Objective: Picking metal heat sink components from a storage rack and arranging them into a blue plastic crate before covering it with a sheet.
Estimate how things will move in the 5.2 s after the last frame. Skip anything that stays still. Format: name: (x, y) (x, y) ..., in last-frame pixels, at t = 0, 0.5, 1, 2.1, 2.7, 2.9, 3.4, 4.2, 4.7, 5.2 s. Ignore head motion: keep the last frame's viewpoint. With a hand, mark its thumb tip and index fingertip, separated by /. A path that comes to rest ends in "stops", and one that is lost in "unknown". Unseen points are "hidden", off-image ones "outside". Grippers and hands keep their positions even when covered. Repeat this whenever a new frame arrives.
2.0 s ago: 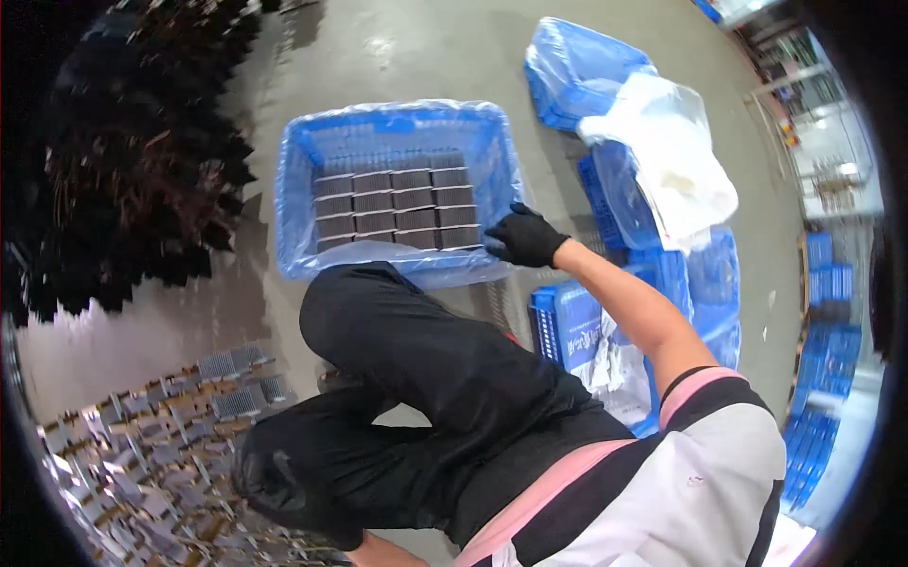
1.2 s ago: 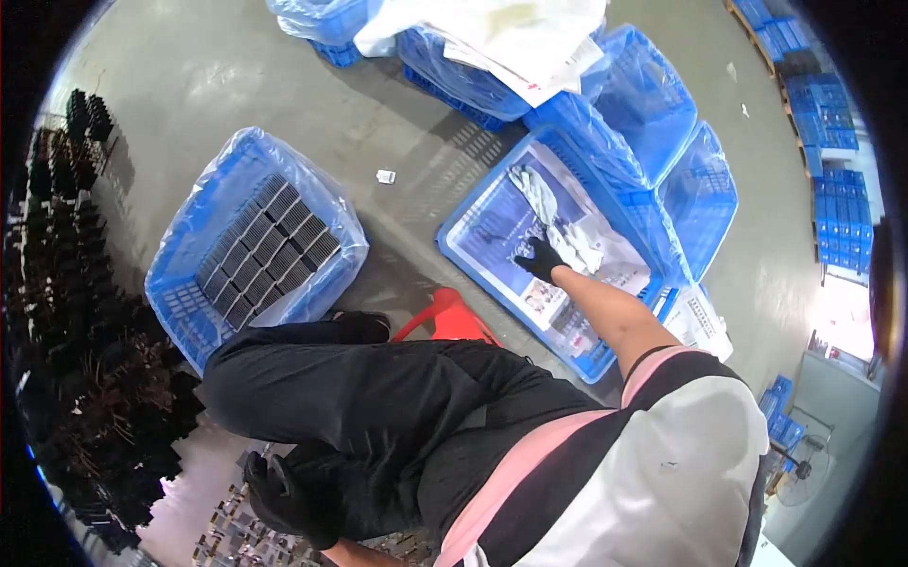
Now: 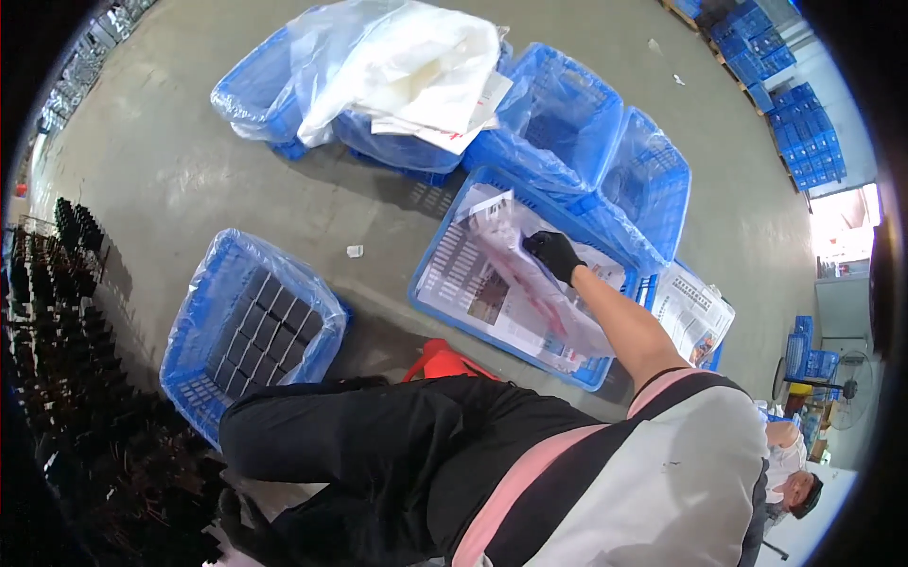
blue and white newspaper sheet: (528, 272) (497, 247) (217, 417) (112, 392) (198, 390) (192, 385) (82, 421) (199, 376) (235, 353) (235, 366)
left hand: (240, 500)/(223, 496) (271, 485)/(233, 470) (250, 427)/(240, 389) (114, 515)/(95, 499) (230, 476)/(228, 472) (201, 468)/(198, 463) (98, 527)/(82, 514) (230, 419)/(203, 402) (250, 370)/(227, 354) (265, 376)/(241, 358)
right hand: (518, 248)/(518, 250) (460, 189)/(462, 187) (289, 413)/(257, 386) (109, 202)/(85, 209) (294, 340)/(282, 346) (267, 321)/(252, 328) (124, 225)/(95, 242) (309, 329)/(297, 338) (320, 330)/(318, 334) (262, 356)/(239, 349)

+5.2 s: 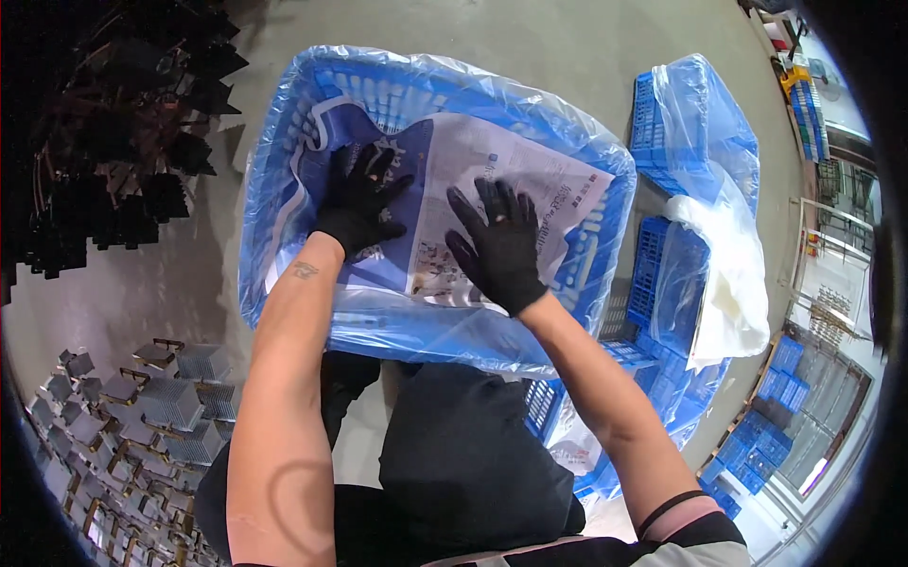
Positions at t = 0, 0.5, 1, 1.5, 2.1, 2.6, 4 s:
blue and white newspaper sheet: (433, 206) (426, 208) (428, 211) (423, 215) (424, 211) (420, 212) (411, 246)
left hand: (399, 225)/(410, 176) (399, 205)/(410, 161) (384, 137)/(379, 111) (334, 266)/(373, 222) (339, 239)/(367, 224) (355, 152)/(352, 114) (286, 550)/(279, 547)
right hand: (459, 241)/(457, 198) (476, 197)/(485, 163) (473, 191)/(494, 147) (471, 190)/(491, 142) (500, 270)/(482, 233) (502, 271)/(483, 247) (289, 427)/(223, 353)

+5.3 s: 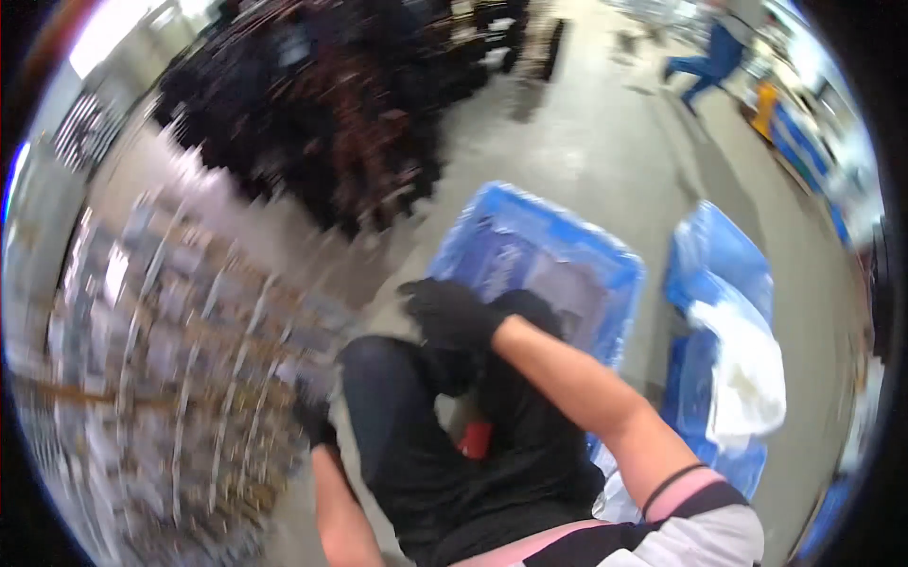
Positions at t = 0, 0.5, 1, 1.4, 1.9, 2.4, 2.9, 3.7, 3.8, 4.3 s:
finned metal heat sink: (312, 383) (294, 392) (499, 214) (509, 228) (499, 226) (511, 227) hidden hidden hidden hidden
finned metal heat sink: hidden hidden hidden hidden hidden hidden hidden (280, 464) (280, 464) (299, 447)
left hand: (312, 399)/(295, 389) (309, 419)/(286, 409) (462, 313)/(425, 282) (453, 335)/(437, 300) (460, 332)/(445, 298) (460, 322)/(449, 298) (347, 413)/(344, 419) (304, 453)/(304, 463) (298, 460)/(296, 466) (322, 452)/(313, 453)
right hand: (409, 327)/(397, 310) (399, 345)/(394, 290) (506, 247)/(525, 199) (519, 240)/(515, 220) (511, 231)/(503, 219) (522, 241)/(512, 225) (479, 233)/(469, 211) (434, 296)/(423, 284) (429, 297)/(418, 285) (440, 291)/(427, 276)

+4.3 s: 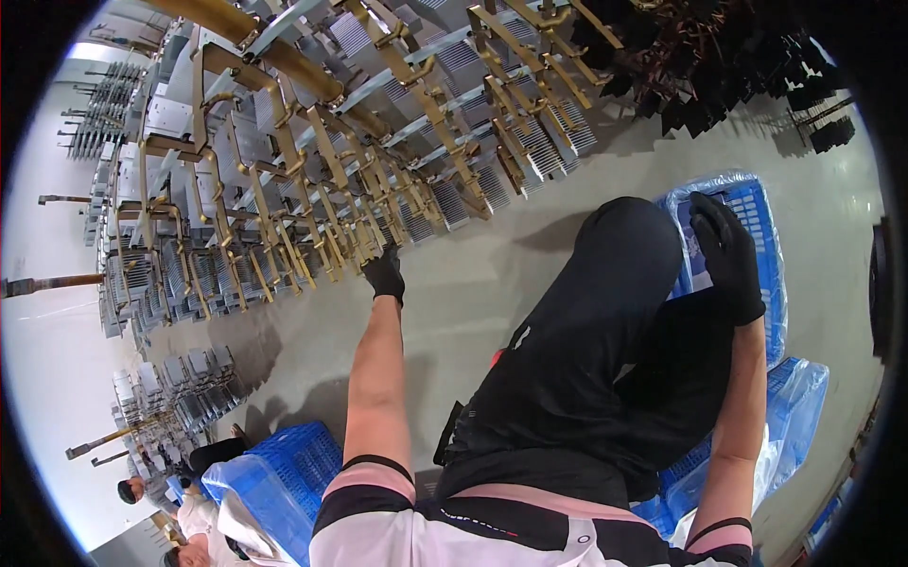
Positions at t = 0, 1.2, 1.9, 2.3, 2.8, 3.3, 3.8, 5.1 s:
finned metal heat sink: (380, 244) (485, 257) (730, 212) (700, 196) (698, 196) stops
finned metal heat sink: hidden hidden hidden hidden hidden hidden (394, 231) (412, 267)
left hand: (388, 259)/(376, 254) (462, 282)/(424, 257) (711, 247)/(727, 187) (709, 247)/(726, 194) (703, 248)/(715, 200) (502, 232)/(493, 231) (399, 242)/(383, 251) (430, 286)/(426, 281)
right hand: (696, 220)/(693, 196) (677, 239)/(676, 200) (720, 231)/(738, 212) (692, 212)/(702, 192) (698, 216)/(699, 191) (758, 218)/(766, 197) (689, 249)/(686, 223) (688, 238)/(688, 208)

